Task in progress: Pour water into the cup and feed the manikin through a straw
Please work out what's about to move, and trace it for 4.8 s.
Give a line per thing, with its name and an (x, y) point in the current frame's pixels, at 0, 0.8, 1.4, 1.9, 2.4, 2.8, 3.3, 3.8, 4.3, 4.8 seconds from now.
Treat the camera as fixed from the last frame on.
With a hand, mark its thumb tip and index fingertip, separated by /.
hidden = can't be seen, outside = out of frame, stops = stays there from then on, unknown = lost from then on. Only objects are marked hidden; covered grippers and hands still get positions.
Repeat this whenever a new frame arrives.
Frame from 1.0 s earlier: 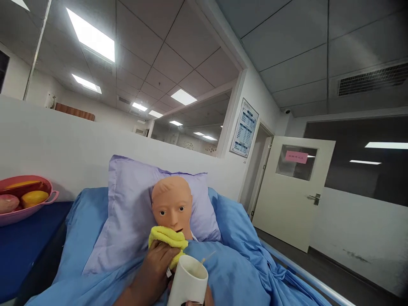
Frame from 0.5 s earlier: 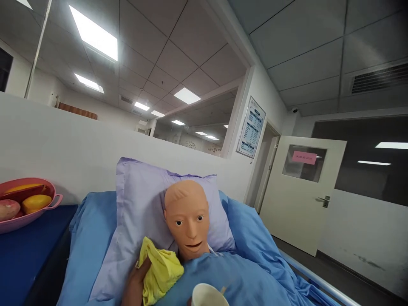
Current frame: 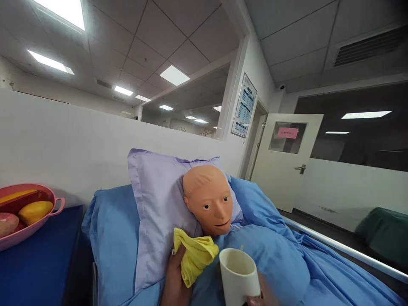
white cup with straw: (240, 279) (248, 289) (261, 278) (256, 282) (253, 282) (253, 282) (251, 279) (255, 282) (255, 286) (256, 287)
left hand: (185, 242)/(192, 237) (190, 242)/(194, 234) (190, 243)/(197, 241) (194, 243)/(199, 240) (194, 242)/(197, 237) (190, 243)/(193, 237) (187, 241)/(192, 234) (195, 251)/(190, 237) (191, 246)/(190, 234) (190, 246)/(189, 235)
right hand: (248, 299)/(229, 270) (254, 282)/(230, 263) (261, 264)/(243, 246) (254, 274)/(237, 246) (252, 277)/(234, 246) (253, 279)/(234, 249) (252, 279)/(232, 251) (252, 281)/(235, 248) (251, 283)/(237, 251) (253, 284)/(238, 251)

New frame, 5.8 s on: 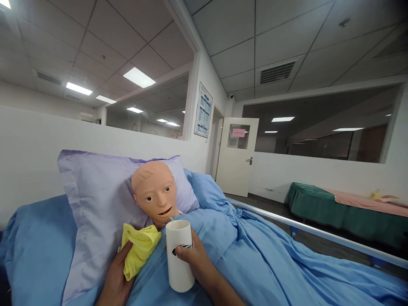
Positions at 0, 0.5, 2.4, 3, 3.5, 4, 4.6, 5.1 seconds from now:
yellow cloth: (140, 247) (140, 246) (128, 209) (172, 206) (171, 214) (171, 223) (176, 228) (171, 221)
white cup with straw: (180, 255) (180, 255) (190, 255) (194, 249) stops
left hand: (137, 239)/(140, 229) (136, 239)/(139, 229) (128, 211)/(124, 210) (171, 218)/(182, 206) (169, 227)/(182, 215) (170, 237)/(180, 224) (173, 234)/(177, 216) (173, 231)/(182, 218)
right hand: (175, 248)/(173, 227) (175, 248)/(172, 228) (187, 245)/(182, 229) (194, 236)/(192, 224) stops

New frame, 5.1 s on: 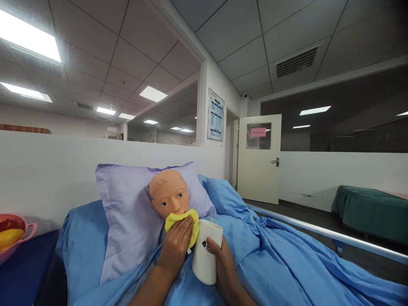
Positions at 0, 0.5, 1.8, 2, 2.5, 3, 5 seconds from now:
yellow cloth: (185, 224) (179, 223) (186, 215) (186, 219) (182, 232) (175, 235) (181, 235)
left hand: (187, 234)/(195, 222) (172, 219)/(173, 213) (190, 232)/(197, 221) (189, 236)/(197, 224) (176, 243)/(190, 231) (175, 243)/(186, 232) (177, 234)/(185, 225)

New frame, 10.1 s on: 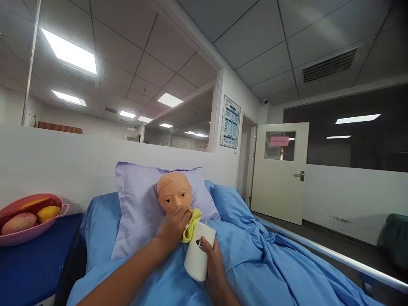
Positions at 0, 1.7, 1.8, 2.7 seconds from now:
yellow cloth: (192, 224) outside outside outside
white cup with straw: (200, 251) hidden hidden (18, 258)
left hand: (188, 218)/(193, 214) outside outside outside/(16, 259)

